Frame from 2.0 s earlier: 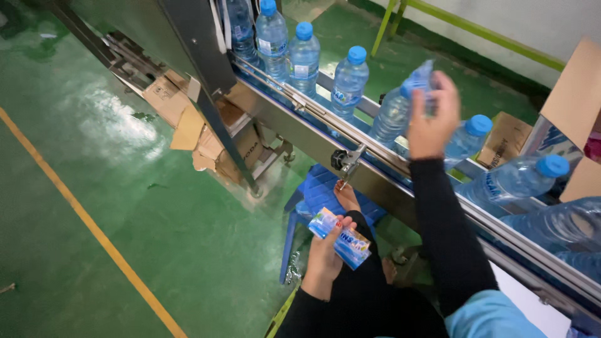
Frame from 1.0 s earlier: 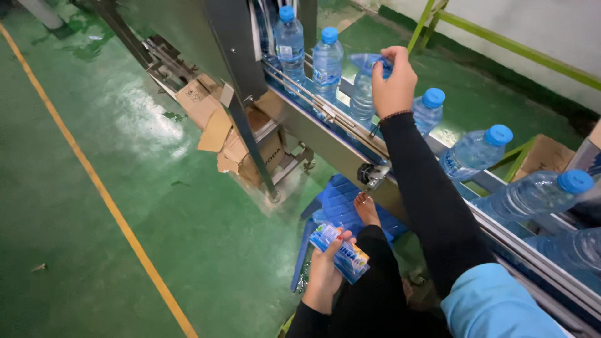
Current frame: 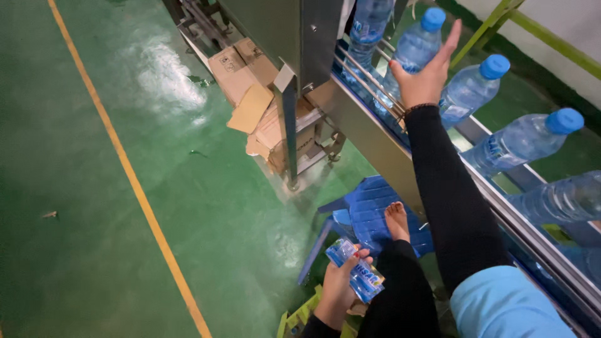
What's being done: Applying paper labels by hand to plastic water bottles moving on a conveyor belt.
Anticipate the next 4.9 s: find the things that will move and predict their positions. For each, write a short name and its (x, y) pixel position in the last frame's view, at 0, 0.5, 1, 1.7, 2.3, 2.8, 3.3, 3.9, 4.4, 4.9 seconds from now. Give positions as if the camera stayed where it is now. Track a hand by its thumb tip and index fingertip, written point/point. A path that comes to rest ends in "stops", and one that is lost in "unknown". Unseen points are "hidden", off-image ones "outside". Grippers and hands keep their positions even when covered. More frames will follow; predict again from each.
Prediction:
stack of blue labels: (356, 269) (355, 249) (380, 245) (360, 228) (375, 234) (361, 242) (404, 282) outside outside outside
blue sleeve label: (409, 64) (377, 43) hidden hidden hidden hidden hidden hidden hidden hidden
blue sleeve label: hidden (383, 267) (579, 194) (469, 54) (469, 54) (469, 54) hidden hidden hidden hidden
blue sleeve label: hidden hidden hidden hidden (532, 47) (450, 80) (450, 80) hidden hidden hidden
blue sleeve label: hidden hidden hidden hidden hidden hidden (414, 294) outside outside outside
left hand: (358, 259)/(358, 252) (369, 247)/(367, 243) (378, 232)/(382, 225) (370, 221)/(364, 223) (373, 226)/(374, 214) (359, 231)/(361, 226) (416, 278)/(414, 269) outside outside outside
right hand: (390, 66)/(460, 26) (378, 256)/(381, 256) (540, 174)/(527, 178) (391, 237)/(402, 214) (513, 65)/(520, 82) (410, 109)/(476, 63) (446, 313)/(446, 304) outside outside outside

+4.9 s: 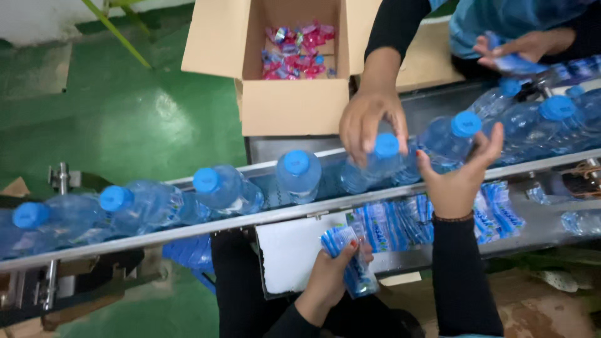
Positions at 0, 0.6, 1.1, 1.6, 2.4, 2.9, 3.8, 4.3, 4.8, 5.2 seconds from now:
stack of blue labels: (349, 260) (338, 261) (334, 268) (269, 273) (281, 294) (296, 277) (290, 262) (286, 259) (282, 260) (257, 264)
blue sleeve label: (439, 153) (380, 163) (380, 163) hidden hidden hidden hidden hidden hidden hidden
blue sleeve label: hidden (357, 268) (427, 124) (306, 178) hidden hidden hidden hidden hidden hidden
blue sleeve label: hidden hidden hidden (293, 282) (440, 108) (314, 179) (314, 179) (314, 179) (314, 179) hidden
blue sleeve label: hidden hidden hidden hidden hidden hidden (320, 154) (278, 177) stops
blue sleeve label: hidden hidden hidden hidden hidden hidden hidden (311, 259) (320, 218) (267, 173)
left hand: (355, 246)/(363, 245) (352, 254)/(348, 247) (338, 256)/(341, 252) (286, 261)/(285, 259) (281, 281)/(282, 276) (298, 265)/(302, 259) (289, 251)/(298, 242) (290, 245)/(290, 244) (279, 246)/(283, 241) (251, 257)/(259, 239)
right hand: (423, 156)/(495, 133) (366, 270)/(369, 272) (424, 144)/(456, 140) (287, 288)/(293, 270) (433, 155)/(430, 135) (321, 211)/(366, 178) (300, 175)/(328, 157) (299, 269)/(302, 262) (326, 231)/(325, 236) (244, 198)/(266, 156)

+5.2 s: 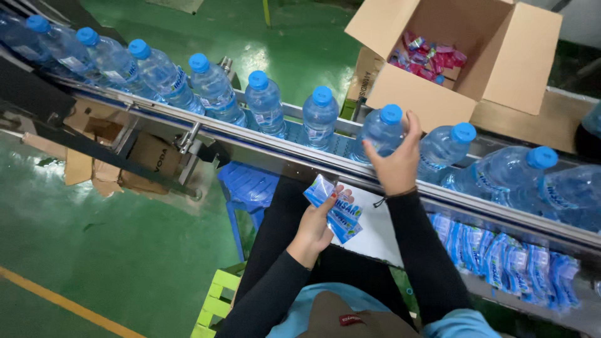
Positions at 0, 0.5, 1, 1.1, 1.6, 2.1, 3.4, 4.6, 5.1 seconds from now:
stack of blue labels: (333, 208) (358, 222) (364, 226) (375, 227) (382, 238) (379, 244) (371, 244) (364, 240) (357, 236)
blue sleeve label: (377, 143) (391, 158) (391, 158) (391, 158) hidden hidden hidden hidden hidden
blue sleeve label: hidden (379, 209) outside outside (555, 194) (555, 194) hidden hidden hidden
blue sleeve label: hidden hidden hidden hidden hidden (418, 240) (450, 171) hidden hidden
blue sleeve label: hidden hidden hidden hidden hidden hidden hidden (468, 131) (424, 112)
left hand: (335, 200)/(342, 191) (362, 211)/(368, 209) (376, 220)/(377, 220) (386, 221)/(385, 221) (391, 230)/(395, 230) (389, 234)/(390, 235) (382, 232)/(383, 234) (369, 232)/(377, 231) (365, 221)/(371, 222)
right hand: (368, 147)/(411, 120) (401, 230)/(399, 224) outside outside (537, 199)/outside (443, 255)/(438, 251) (489, 245)/(484, 246) (484, 150)/(491, 166) (433, 131)/(426, 129)

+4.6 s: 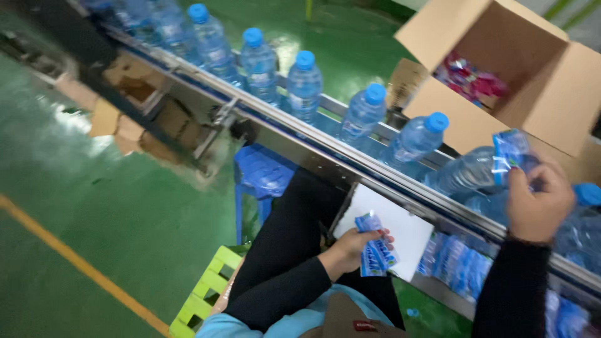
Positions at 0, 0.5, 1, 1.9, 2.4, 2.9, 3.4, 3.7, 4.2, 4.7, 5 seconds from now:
stack of blue labels: (375, 244) (368, 239) (359, 232) (341, 228) (304, 209) (300, 194) (272, 174) (258, 166) (268, 164) (251, 161) (260, 163)
blue sleeve label: (510, 155) (467, 127) (431, 104) (329, 94) (350, 128) (350, 128) hidden hidden hidden hidden hidden
blue sleeve label: hidden hidden hidden hidden hidden (293, 189) (264, 65) (108, 9) stops
blue sleeve label: hidden hidden hidden hidden hidden hidden hidden hidden (212, 15) (164, 41) (164, 41)
left hand: (382, 237)/(389, 238) (379, 225)/(385, 228) (369, 219)/(376, 220) (348, 218)/(356, 215) (310, 199)/(308, 196) (305, 183)/(305, 185) (270, 164)/(275, 156) (261, 156)/(260, 152) (267, 156)/(275, 148) (255, 151)/(257, 149) (260, 147)/(264, 153)
right hand: (521, 177)/(525, 194) (466, 150)/(459, 148) (441, 121)/(437, 117) (339, 95)/(358, 67) (297, 163)/(324, 139) (316, 189)/(314, 188) (290, 80)/(312, 72) (260, 132)/(284, 112) (304, 68)/(313, 79) (252, 124)/(269, 112) (278, 144)/(275, 146)

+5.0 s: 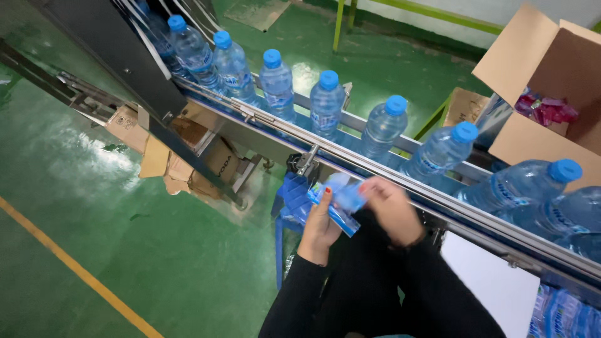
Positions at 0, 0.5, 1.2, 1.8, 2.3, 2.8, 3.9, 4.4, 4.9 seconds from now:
stack of blue labels: (333, 210) (320, 210) (435, 276) (417, 262) (405, 270) (407, 279) (389, 273) (379, 269) (362, 264)
blue sleeve label: (346, 192) (347, 123) hidden hidden hidden hidden hidden hidden hidden
blue sleeve label: hidden hidden (537, 249) (497, 198) (453, 187) hidden hidden hidden hidden
blue sleeve label: hidden hidden hidden hidden (429, 293) outside (446, 96) (401, 98) (371, 95)
left hand: (333, 194)/(336, 198) (321, 202)/(320, 190) (439, 254)/(448, 258) (422, 258)/(424, 246) (411, 262)/(412, 259) (412, 273)/(418, 261) (392, 263)/(395, 252) (383, 263)/(385, 250) (364, 253)/(370, 241)
right hand: (362, 194)/(359, 196) (334, 134)/(375, 99) (573, 282)/(571, 283) (528, 219)/outside (448, 289)/(449, 288) outside (467, 100)/(473, 124) (408, 109)/(422, 122) (372, 109)/(392, 100)

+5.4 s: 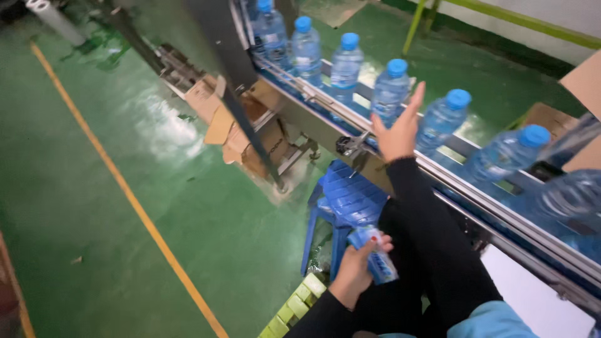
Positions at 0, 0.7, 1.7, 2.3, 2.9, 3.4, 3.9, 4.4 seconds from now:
stack of blue labels: (374, 253) (404, 246) hidden hidden hidden hidden hidden hidden
blue sleeve label: (387, 109) (432, 137) hidden hidden hidden hidden hidden hidden
blue sleeve label: hidden (496, 197) (413, 131) hidden hidden hidden hidden hidden
blue sleeve label: hidden hidden (457, 202) (435, 131) (417, 51) (368, 61) (353, 83) hidden
left hand: (375, 245)/(382, 239) (408, 237)/(414, 231) (393, 223)/(404, 215) (363, 194)/(371, 186) (347, 226)/(351, 224) (338, 232)/(342, 232) (327, 247)/(330, 244) (353, 253)/(359, 252)
right hand: (375, 121)/(425, 89) (517, 209)/(508, 221) (484, 198)/(475, 207) (443, 142)/(440, 148) (429, 55)/(437, 67) (365, 72)/(380, 66) (324, 126)/(371, 97) outside

